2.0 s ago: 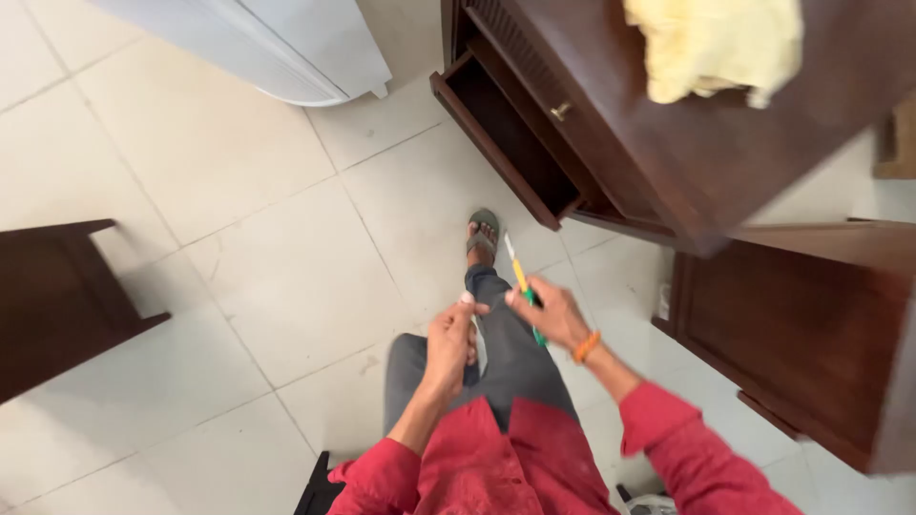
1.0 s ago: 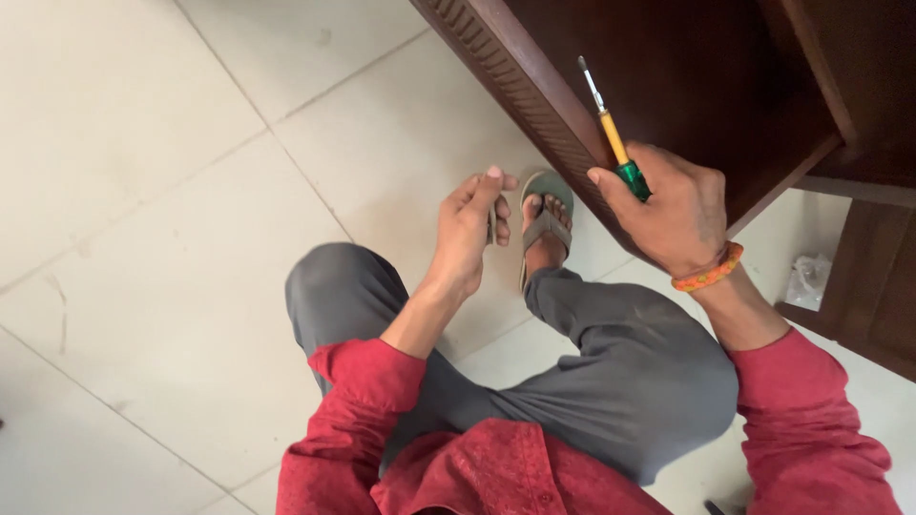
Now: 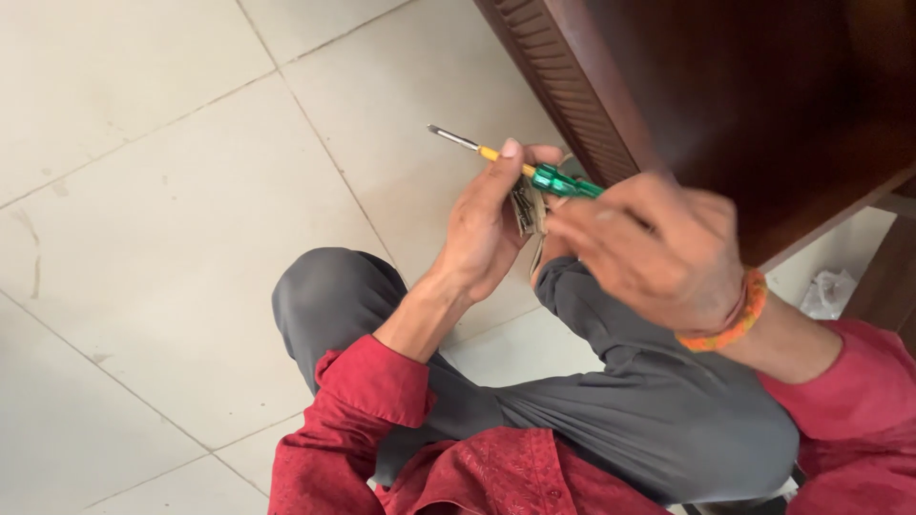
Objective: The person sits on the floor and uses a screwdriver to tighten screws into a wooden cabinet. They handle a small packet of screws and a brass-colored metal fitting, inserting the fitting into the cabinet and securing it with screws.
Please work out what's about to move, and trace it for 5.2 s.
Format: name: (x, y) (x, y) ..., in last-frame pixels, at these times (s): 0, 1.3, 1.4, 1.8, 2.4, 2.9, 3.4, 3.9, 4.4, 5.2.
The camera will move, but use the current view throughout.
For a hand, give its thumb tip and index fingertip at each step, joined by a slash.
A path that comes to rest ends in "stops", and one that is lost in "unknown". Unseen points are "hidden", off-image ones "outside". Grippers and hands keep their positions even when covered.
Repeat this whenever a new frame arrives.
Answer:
green and yellow screwdriver: (527, 170) (500, 161) (498, 159) (491, 156) (490, 179) (519, 184) (514, 178) (523, 186) (522, 202) (545, 223)
small packet of screws: (528, 210) (492, 198) (493, 196) (488, 194) (487, 207) (519, 211) (513, 203) (522, 213) (520, 229) hidden
single metal screw: hidden hidden hidden hidden (739, 148) (647, 127) (626, 139) (621, 142) stops
left hand: (503, 147)/(554, 158) (464, 146)/(513, 143) (463, 143)/(510, 139) (455, 139)/(505, 135) (474, 150)/(506, 172) (504, 144)/(529, 182) (501, 140)/(518, 169) (513, 147)/(530, 183) (515, 167)/(532, 200) (553, 192)/(564, 223)
right hand: (563, 224)/(563, 206) (512, 232)/(505, 221) (506, 229)/(507, 209) (517, 234)/(500, 221) (757, 174)/(743, 182) (698, 128)/(694, 104) (688, 138)/(679, 124) (698, 158)/(691, 126) (712, 161)/(714, 102) (648, 226)/(653, 136)

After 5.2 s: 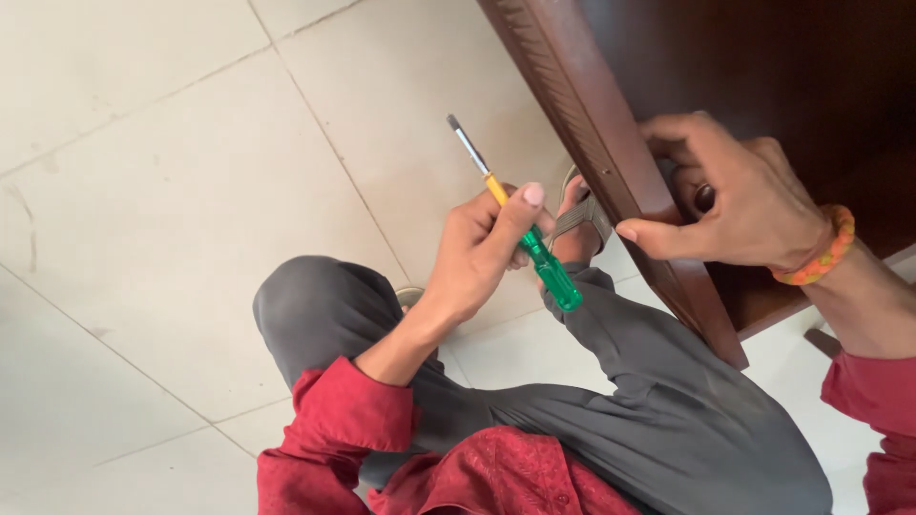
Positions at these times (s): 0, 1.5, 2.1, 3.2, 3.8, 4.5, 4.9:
green and yellow screwdriver: (521, 225) (728, 240) (705, 229) (873, 161) (851, 20) (821, 30) (820, 32)
brass knob: hidden hidden (588, 251) (534, 186) hidden hidden hidden
left hand: (528, 193)/(544, 223) (612, 238)/(638, 240) (562, 221)/(583, 273) (530, 188)/(532, 171) (529, 171)/(527, 184) (529, 167)/(521, 191) (532, 170)/(522, 196)
right hand: (633, 233)/(649, 132) (641, 251)/(667, 222) (607, 252)/(622, 221) outside outside outside outside

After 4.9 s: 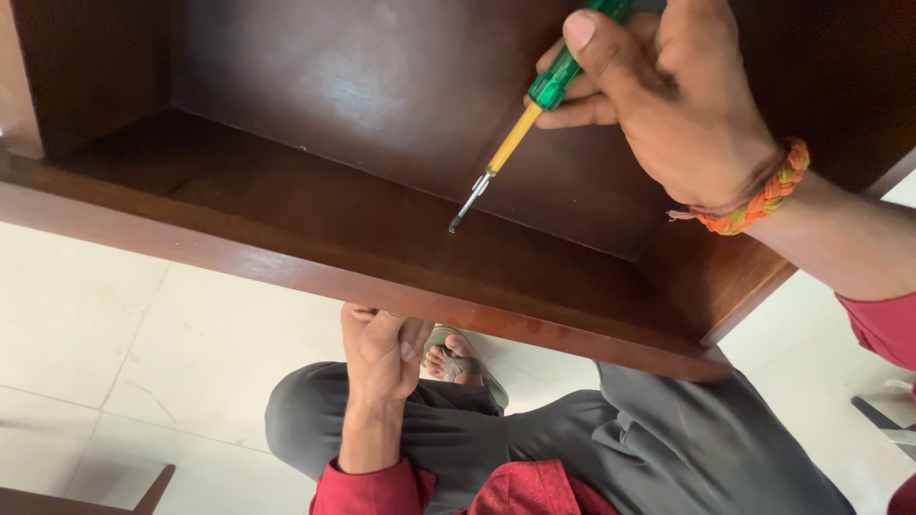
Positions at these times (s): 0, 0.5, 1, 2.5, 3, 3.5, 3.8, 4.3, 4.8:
green and yellow screwdriver: (541, 97) (555, 114) (543, 122) hidden hidden hidden (625, 61) (619, 68) (584, 118)
left hand: (405, 291)/(408, 315) (403, 292)/(409, 311) (429, 285)/(440, 303) (459, 303)/(453, 266) (449, 306)/(441, 272) (460, 304)/(446, 269) (463, 302)/(446, 267) (464, 303)/(440, 272) (472, 295)/(454, 265)
right hand: (582, 27)/outside (608, 42)/(584, 52) (592, 60)/(571, 48) unknown

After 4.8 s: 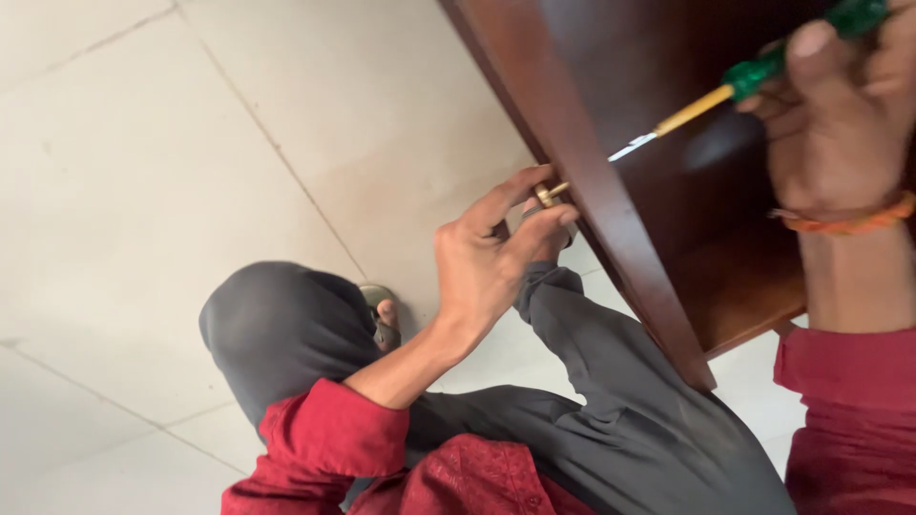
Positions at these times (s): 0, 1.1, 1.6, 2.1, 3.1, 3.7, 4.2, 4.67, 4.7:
green and yellow screwdriver: (734, 89) (761, 60) (766, 59) (772, 45) (765, 58) (756, 63) (715, 96) stops
left hand: (562, 211)/(544, 171) (542, 204)/(531, 177) (537, 205)/(528, 185) (540, 207)/(529, 186) (532, 201)/(537, 211) (529, 193)/(548, 209) (556, 227)/(552, 196) (562, 225)/(551, 186) (561, 225)/(550, 186)
right hand: (824, 59)/(824, 43) outside outside outside outside outside (809, 34)/outside (808, 51)/(790, 34) (813, 50)/(795, 32)

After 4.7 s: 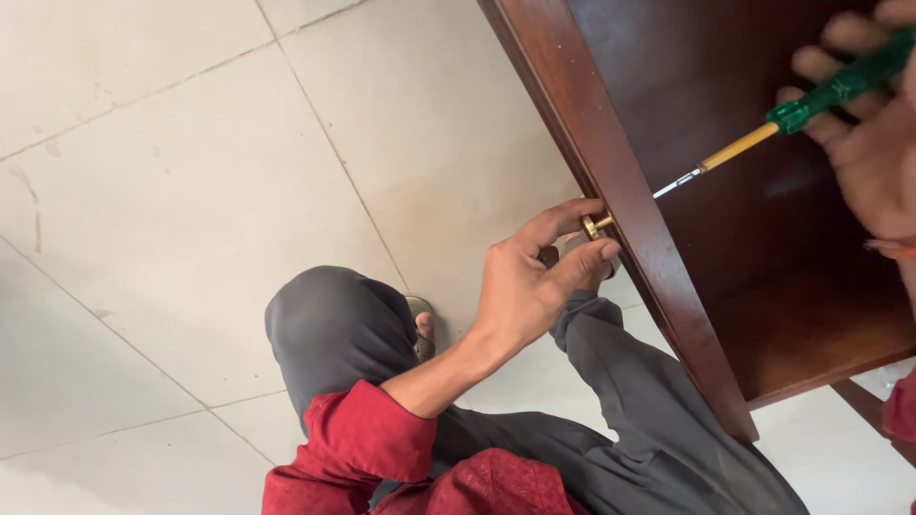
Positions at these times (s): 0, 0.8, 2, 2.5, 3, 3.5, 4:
green and yellow screwdriver: (780, 123) (851, 87) (873, 117) (880, 102) (867, 109) outside (875, 121)
left hand: (607, 246)/(599, 208) (598, 231)/(589, 227) (583, 245)/(567, 258) (578, 248)/(587, 262) (595, 234)/(588, 243) (562, 234)/(558, 237) (565, 235)/(564, 235)
right hand: (905, 75)/(885, 55) outside (854, 154)/(899, 109) (860, 144)/outside (836, 147)/(901, 115) (891, 134)/outside (844, 144)/outside

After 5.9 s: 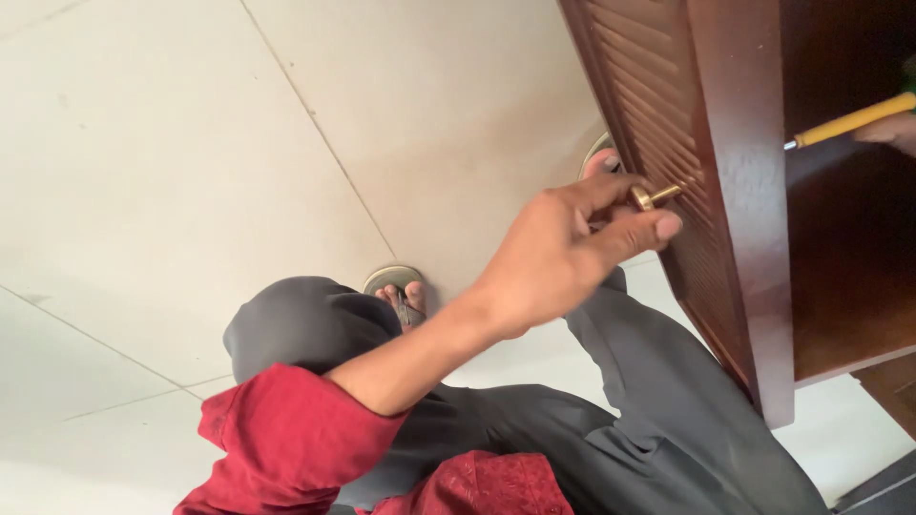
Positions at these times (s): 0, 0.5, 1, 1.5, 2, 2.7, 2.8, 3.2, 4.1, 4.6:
green and yellow screwdriver: hidden hidden (915, 87) (906, 102) outside outside outside outside (909, 110) (908, 120)
left hand: (664, 226)/(652, 202) (667, 212)/(643, 178) (657, 205)/(646, 159) (659, 198)/(647, 182) (645, 198)/(626, 196) (627, 213)/(614, 241) (626, 205)/(620, 252) (647, 219)/(633, 196) (672, 225)/(654, 191) (631, 223)/(628, 235)

